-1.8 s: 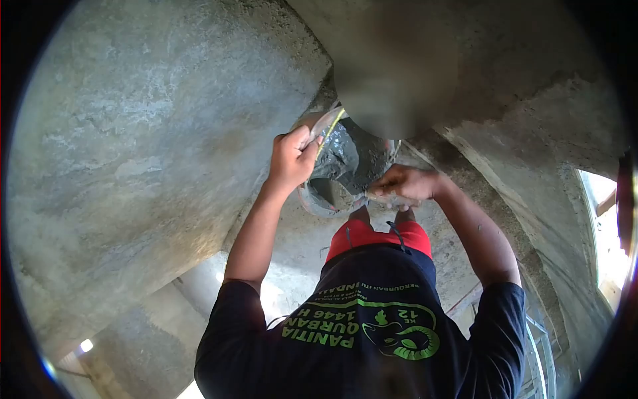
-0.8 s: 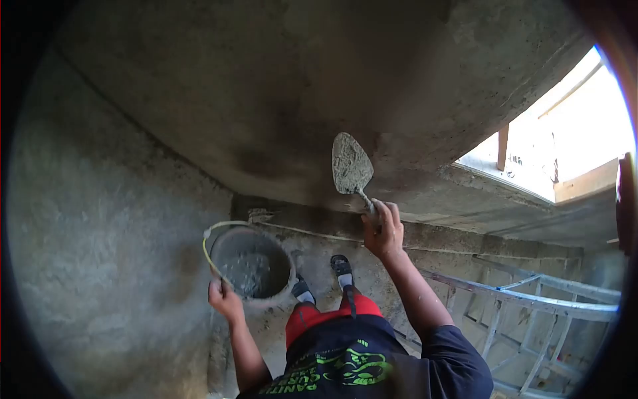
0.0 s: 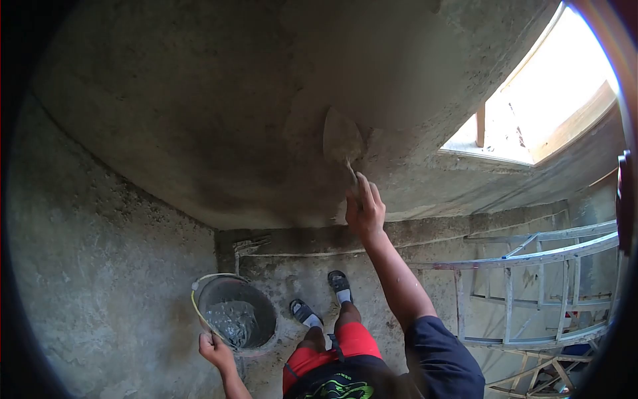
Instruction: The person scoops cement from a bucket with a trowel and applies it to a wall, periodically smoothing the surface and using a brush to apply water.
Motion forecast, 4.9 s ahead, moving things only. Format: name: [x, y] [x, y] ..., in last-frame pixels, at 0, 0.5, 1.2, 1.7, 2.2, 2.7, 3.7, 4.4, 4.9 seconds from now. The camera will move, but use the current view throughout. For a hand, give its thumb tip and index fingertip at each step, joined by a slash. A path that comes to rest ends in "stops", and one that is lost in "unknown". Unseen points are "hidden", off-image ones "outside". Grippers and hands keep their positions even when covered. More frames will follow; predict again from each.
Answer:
cement bucket with yellow handle: [237, 315] [254, 315] [254, 324] [266, 328] [265, 326] [260, 327] [298, 309] [292, 331] [242, 349]
pointed masonry trowel: [345, 150] [319, 177] [338, 190] [307, 197] [322, 157] [349, 287] [346, 244] [212, 242] [163, 297]
left hand: [212, 336]/[213, 343] [226, 332]/[225, 343] [230, 344]/[230, 353] [241, 347]/[240, 356] [244, 345]/[242, 354] [232, 340]/[232, 350] [262, 328]/[262, 341] [254, 352]/[256, 371] [243, 397]/[240, 391]
right hand: [353, 193]/[361, 173] [328, 217]/[333, 199] [344, 230]/[353, 214] [325, 222]/[321, 207] [330, 192]/[333, 174] [363, 309]/[367, 295] [378, 264]/[378, 259] [270, 277]/[268, 265] [236, 334]/[223, 310]

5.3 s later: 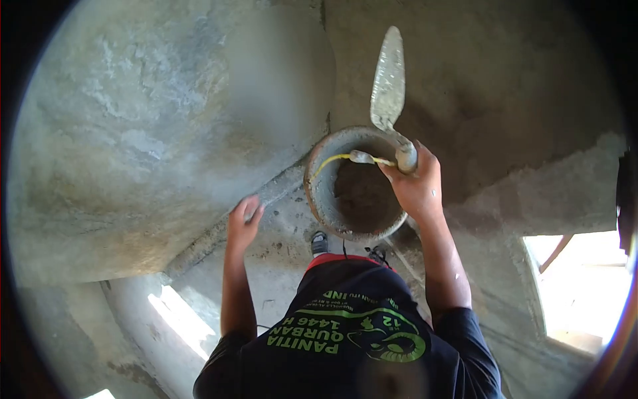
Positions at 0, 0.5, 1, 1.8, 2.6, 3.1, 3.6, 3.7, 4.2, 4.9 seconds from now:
cement bucket with yellow handle: [360, 184] [377, 202] [332, 209] [360, 211] [363, 206] [324, 201] [316, 200] [317, 199] [327, 204] [320, 208]
pointed masonry trowel: [389, 100] [394, 129] [360, 241] [338, 226] [425, 234] [480, 202] [459, 189] [457, 178] [445, 179] [458, 171]
left hand: [261, 209]/[254, 193] [357, 175]/[340, 196] [312, 208]/[306, 227] [360, 235]/[343, 244] [338, 190]/[328, 212] [305, 178]/[297, 199] [294, 188]/[286, 203] [295, 188]/[287, 203] [300, 192]/[290, 207] [296, 203]/[287, 217]
right hand: [384, 161]/[400, 155] [408, 181]/[417, 170] [392, 246]/[390, 239] [347, 234]/[344, 247] [445, 269]/[430, 259] [456, 237]/[466, 227] [446, 218]/[459, 211] [444, 207]/[458, 200] [432, 205]/[444, 198] [439, 191]/[453, 189]

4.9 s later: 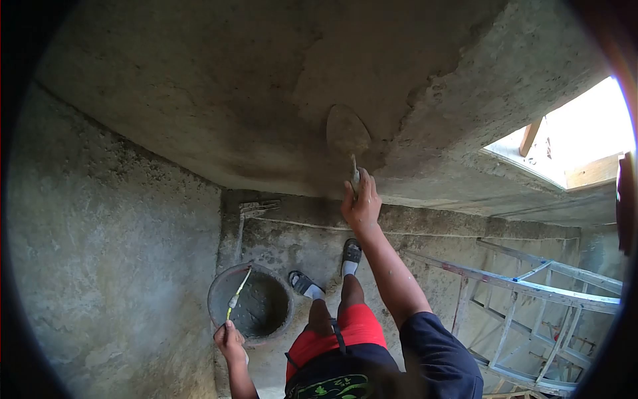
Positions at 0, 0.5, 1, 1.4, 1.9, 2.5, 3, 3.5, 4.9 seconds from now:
cement bucket with yellow handle: [250, 303] [254, 311] [255, 307] [263, 309] [240, 310] [249, 311] [237, 313] [235, 311] [251, 313]
pointed masonry trowel: [350, 143] [359, 171] [348, 163] [353, 185] [301, 314] [264, 326] [307, 305] [343, 175] [344, 126]
left hand: [227, 321]/[232, 339] [230, 327]/[235, 344] [233, 323]/[238, 341] [237, 323]/[241, 341] [231, 324]/[237, 340] [233, 316]/[235, 335] [210, 334]/[218, 351] [215, 323]/[220, 342] [231, 327]/[236, 345]
right hand: [347, 185]/[360, 169] [350, 211]/[361, 197] [348, 201]/[360, 188] [350, 220]/[362, 208] [341, 319]/[336, 309] [274, 316]/[295, 317] [346, 300]/[335, 314] [359, 224]/[367, 202] [343, 170]/[353, 147]

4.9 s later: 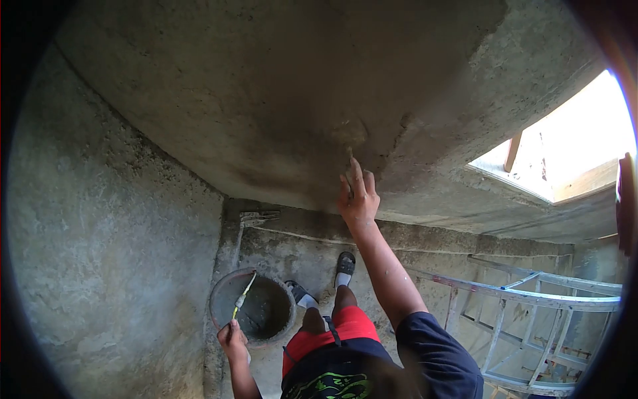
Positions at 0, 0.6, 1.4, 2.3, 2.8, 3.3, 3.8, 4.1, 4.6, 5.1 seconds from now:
cement bucket with yellow handle: [253, 307] [253, 309] [259, 310] [255, 314] [234, 315] [235, 312] [243, 309] [232, 300] [239, 301] [256, 309]
pointed masonry trowel: [348, 142] [352, 134] [349, 182] [350, 244] [299, 273] [261, 315] [267, 321] [297, 310] [339, 176] [337, 179]
left hand: [232, 320]/[236, 337] [234, 321]/[237, 339] [237, 324]/[240, 341] [232, 320]/[235, 338] [221, 321]/[227, 339] [222, 320]/[225, 340] [229, 315]/[230, 333] [206, 319]/[212, 335] [214, 314]/[219, 333] [231, 323]/[233, 340]
right hand: [345, 179]/[355, 159] [351, 183]/[361, 163] [352, 214]/[357, 198] [357, 272]/[363, 258] [338, 296]/[333, 272] [274, 304]/[279, 302] [285, 309]/[298, 314] [330, 305]/[326, 311] [349, 207]/[355, 190] [343, 212]/[350, 197]

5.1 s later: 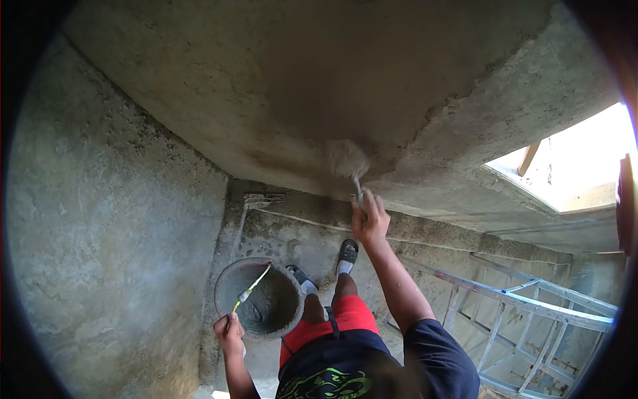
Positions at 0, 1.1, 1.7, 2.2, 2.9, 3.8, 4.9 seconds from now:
cement bucket with yellow handle: [259, 298] [260, 302] [255, 303] [262, 300] [271, 304] [273, 306] [268, 305]
pointed masonry trowel: [351, 168] [360, 182] [334, 224] [377, 162] [390, 166] [380, 164] [378, 193]
left hand: [232, 312]/[234, 330] [235, 314]/[238, 331] [235, 315]/[237, 332] [240, 313]/[242, 331] [248, 317]/[249, 335] [249, 319]/[251, 335] [246, 312]/[248, 329]
right hand: [355, 202]/[364, 187] [362, 216]/[371, 203] [348, 249]/[354, 235] [377, 190]/[386, 177] [382, 198]/[394, 188] [369, 195]/[382, 184] [379, 237]/[389, 221]

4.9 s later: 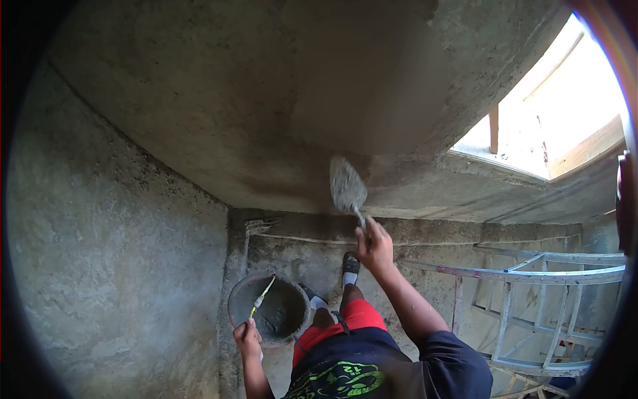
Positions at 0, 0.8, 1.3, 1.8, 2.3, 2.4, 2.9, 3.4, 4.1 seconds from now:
cement bucket with yellow handle: [269, 310] [263, 311] [250, 305] [254, 301] [246, 300] [245, 299] [265, 302] [271, 301] [264, 300]
pointed masonry trowel: [350, 195] [341, 200] [289, 313] [275, 321] [310, 283] [312, 254] [346, 163] [356, 151] [340, 177]
left hand: [250, 319]/[252, 334] [245, 319]/[248, 335] [244, 320]/[248, 336] [238, 315]/[245, 330] [226, 320]/[233, 336] [228, 318]/[234, 334] [236, 316]/[240, 334] [250, 317]/[252, 333] [244, 317]/[247, 333]
right hand: [358, 234]/[364, 218] [355, 239]/[360, 226] [314, 301]/[312, 294] [284, 305]/[300, 307] [347, 285]/[342, 290] [349, 271]/[349, 263] [352, 196]/[356, 182] [362, 188]/[368, 175] [343, 196]/[347, 182]

